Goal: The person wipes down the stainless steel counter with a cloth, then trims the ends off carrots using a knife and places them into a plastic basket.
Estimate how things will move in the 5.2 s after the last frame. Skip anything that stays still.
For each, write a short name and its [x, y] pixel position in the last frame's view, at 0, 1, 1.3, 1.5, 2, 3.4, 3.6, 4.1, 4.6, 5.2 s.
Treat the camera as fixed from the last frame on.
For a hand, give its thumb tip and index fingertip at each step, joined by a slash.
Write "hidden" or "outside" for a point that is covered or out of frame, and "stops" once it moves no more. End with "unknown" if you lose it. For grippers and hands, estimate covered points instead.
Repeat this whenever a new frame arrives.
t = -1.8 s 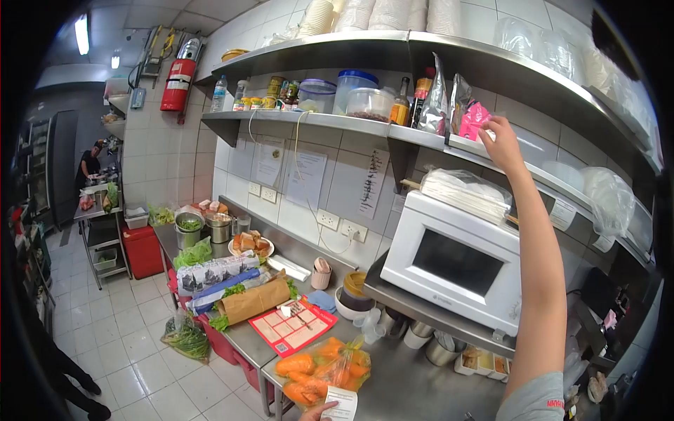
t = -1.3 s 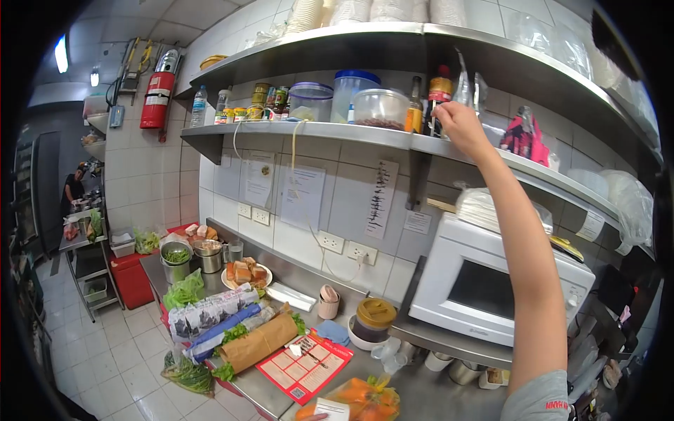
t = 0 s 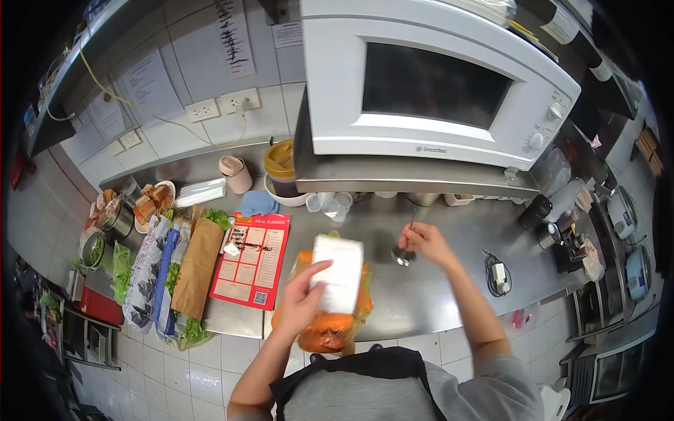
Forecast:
white paper receipt: [337, 274] [363, 211] stops
white charger with black cable: [498, 276] [508, 272] [503, 303] [527, 335] [566, 370] [574, 297] [572, 293] [575, 302] hidden hidden
left hand: [325, 287]/[330, 264] [413, 228]/[395, 205] [478, 295]/[483, 277] [497, 321]/[495, 315] [536, 355]/[535, 355] [583, 288]/[585, 278] stops
right hand: [407, 231]/[403, 236] [483, 288]/[500, 271] [469, 315]/[484, 299] [484, 340]/[499, 322] [543, 367]/[535, 366] [558, 295]/[554, 290] [558, 288]/[553, 281] [563, 306]/[558, 302] [553, 288]/[557, 283] [560, 303]/[556, 302]

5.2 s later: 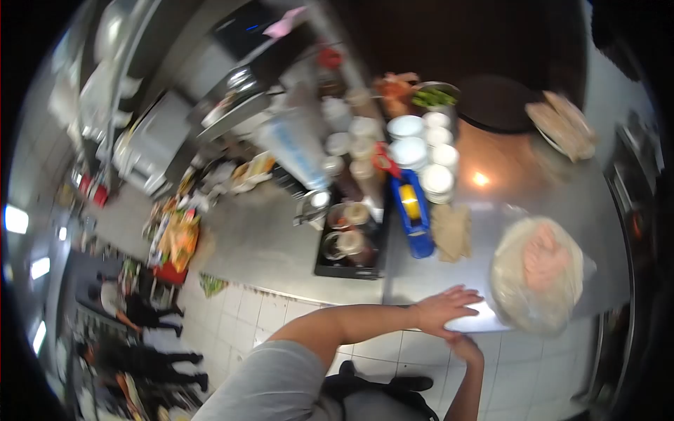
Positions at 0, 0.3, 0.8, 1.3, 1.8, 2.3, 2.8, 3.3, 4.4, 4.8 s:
beige cleaning cloth: [452, 232] [453, 231] [470, 275] [278, 262] [264, 204] [209, 294] [267, 209] [216, 269] [191, 277] [200, 275]
left hand: [453, 333]/[476, 313] [448, 336]/[467, 317] [277, 365]/[288, 360] [246, 352]/[251, 346] [247, 377]/[250, 376] [250, 371]/[253, 368] [225, 352]/[228, 350] [229, 361]/[231, 357] [167, 285]/[161, 274] [174, 279]/[176, 276]
right hand: [448, 342]/[449, 338] [440, 253]/[445, 246] [438, 271]/[444, 270] [239, 253]/[244, 246] [242, 219]/[241, 208] [200, 285]/[194, 288] [237, 223]/[242, 209] [193, 270]/[197, 268] [163, 267]/[165, 269] [162, 254]/[164, 254]

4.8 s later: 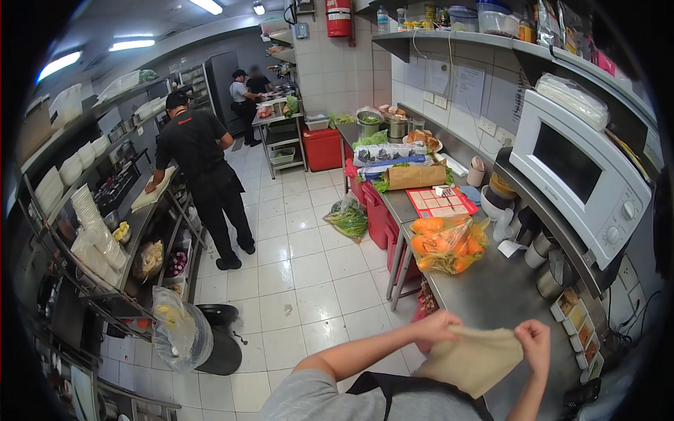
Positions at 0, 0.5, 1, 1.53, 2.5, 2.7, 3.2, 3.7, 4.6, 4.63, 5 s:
yellow plastic bag of carrots: [448, 243] [448, 243] [448, 243] [448, 243] [448, 243] [448, 243] [448, 243] [453, 241] [516, 348] [517, 351] [518, 356]
beige cleaning cloth: [472, 358] [484, 317] [479, 305] [542, 384] outside outside hidden hidden hidden hidden hidden
left hand: [459, 339]/[461, 333] [447, 338]/[457, 324] [372, 376]/[375, 366] [381, 380]/[386, 373] [386, 401]/[390, 395] outside [448, 398]/[456, 394] [458, 250]/[454, 238] [550, 358]/[542, 363] [551, 360]/[543, 365] [547, 377]/[546, 370]
right hand: [516, 330]/[518, 335] [522, 324]/[519, 327] [472, 307]/[478, 289] [542, 379]/[555, 370] outside outside unknown

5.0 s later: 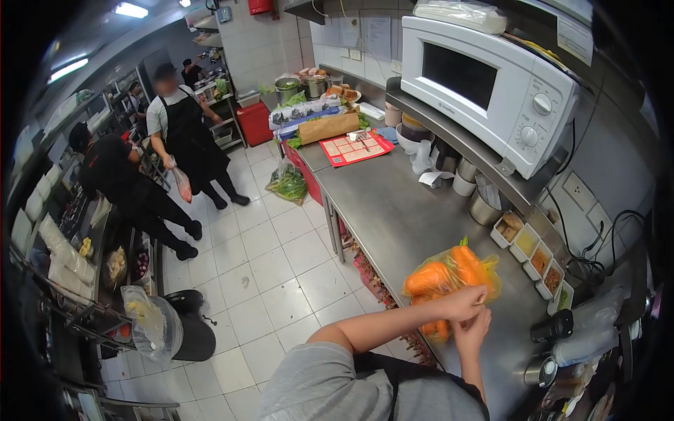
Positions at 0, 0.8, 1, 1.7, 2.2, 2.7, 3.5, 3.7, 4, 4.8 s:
left hand: [484, 307]/[481, 300] [457, 292]/[455, 289] [451, 277]/[450, 277] [405, 239]/[403, 239] [405, 222]/[402, 220] [387, 247]/[388, 236] [430, 302]/[433, 272] [428, 313]/[434, 287] [356, 327]/[358, 307] [230, 318]/[231, 317]
right hand: [459, 315]/[475, 306] [458, 299]/[466, 310] [454, 307]/[465, 317] [500, 310]/[500, 310] [522, 279]/[523, 278] [500, 293]/[512, 272] outside/[559, 420] outside [509, 401]/[510, 372] [299, 282]/[304, 281]

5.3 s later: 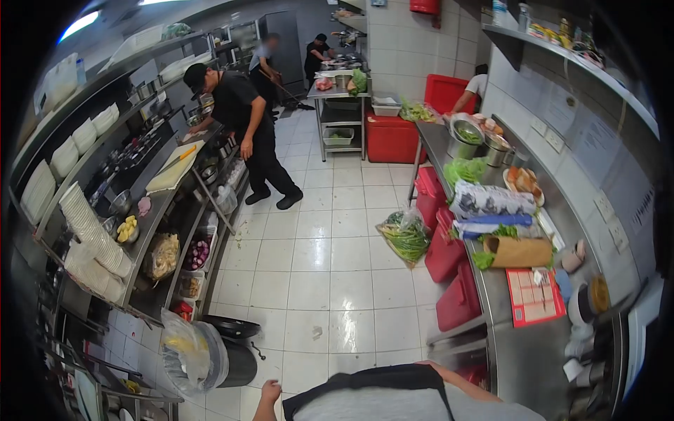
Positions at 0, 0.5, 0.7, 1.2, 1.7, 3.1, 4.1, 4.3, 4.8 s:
white plastic basket: [338, 137] [338, 137] [338, 137] [338, 137] [338, 137] hidden [345, 140] [357, 135] [387, 121]
bag of green beans: [337, 135] [337, 135] [337, 135] [337, 135] [337, 135] hidden [344, 140] [356, 134] [387, 121]
left hand: [279, 386]/[276, 381] [275, 328]/[273, 329] [276, 247]/[274, 246] [292, 230]/[290, 234] [288, 176]/[286, 179] [327, 151]/[325, 152] [326, 151]/[326, 153] [325, 145]/[325, 147] [319, 133]/[319, 135]
right hand: [411, 369]/[406, 368] [380, 274]/[383, 275] [404, 273]/[406, 276] [398, 212]/[399, 215] [373, 173]/[375, 176] [348, 142]/[348, 141] [355, 147]/[356, 149] [369, 141]/[371, 145] [389, 130]/[393, 135]

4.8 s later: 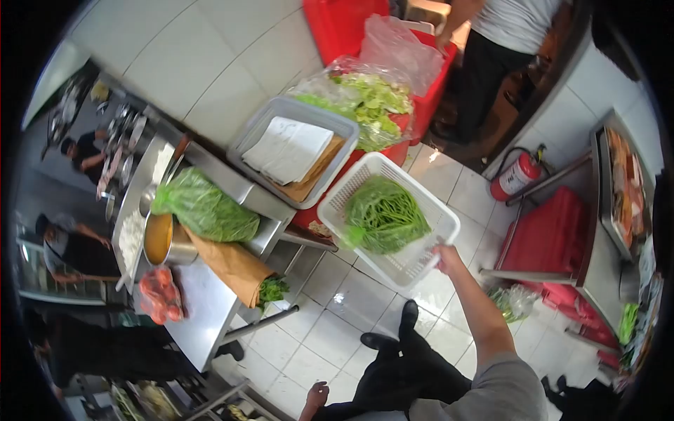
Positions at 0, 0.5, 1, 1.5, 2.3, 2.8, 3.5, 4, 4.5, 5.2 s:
white plastic basket: [389, 220] [392, 204] [391, 215] [378, 298] [346, 304] [368, 303] [384, 289] [435, 316] hidden hidden
bag of green beans: [383, 216] [384, 201] [385, 212] [374, 291] [338, 303] [324, 317] [300, 274] [299, 291] hidden hidden
left hand: [327, 387]/[325, 383] [334, 380]/[331, 376] [344, 350]/[342, 336] [359, 327]/[348, 320] [322, 319]/[327, 312] [301, 329]/[305, 322] [303, 283]/[304, 282] [362, 314]/[374, 301] [524, 412]/[545, 391] [583, 395]/[589, 390]
right hand: [433, 251]/[433, 240] [429, 226]/[426, 222] [431, 242]/[429, 236] [427, 308]/[423, 303] [397, 308]/[397, 300] [409, 307]/[411, 301] [419, 311]/[420, 308] [478, 352]/[487, 340] [541, 401]/[563, 383] unknown

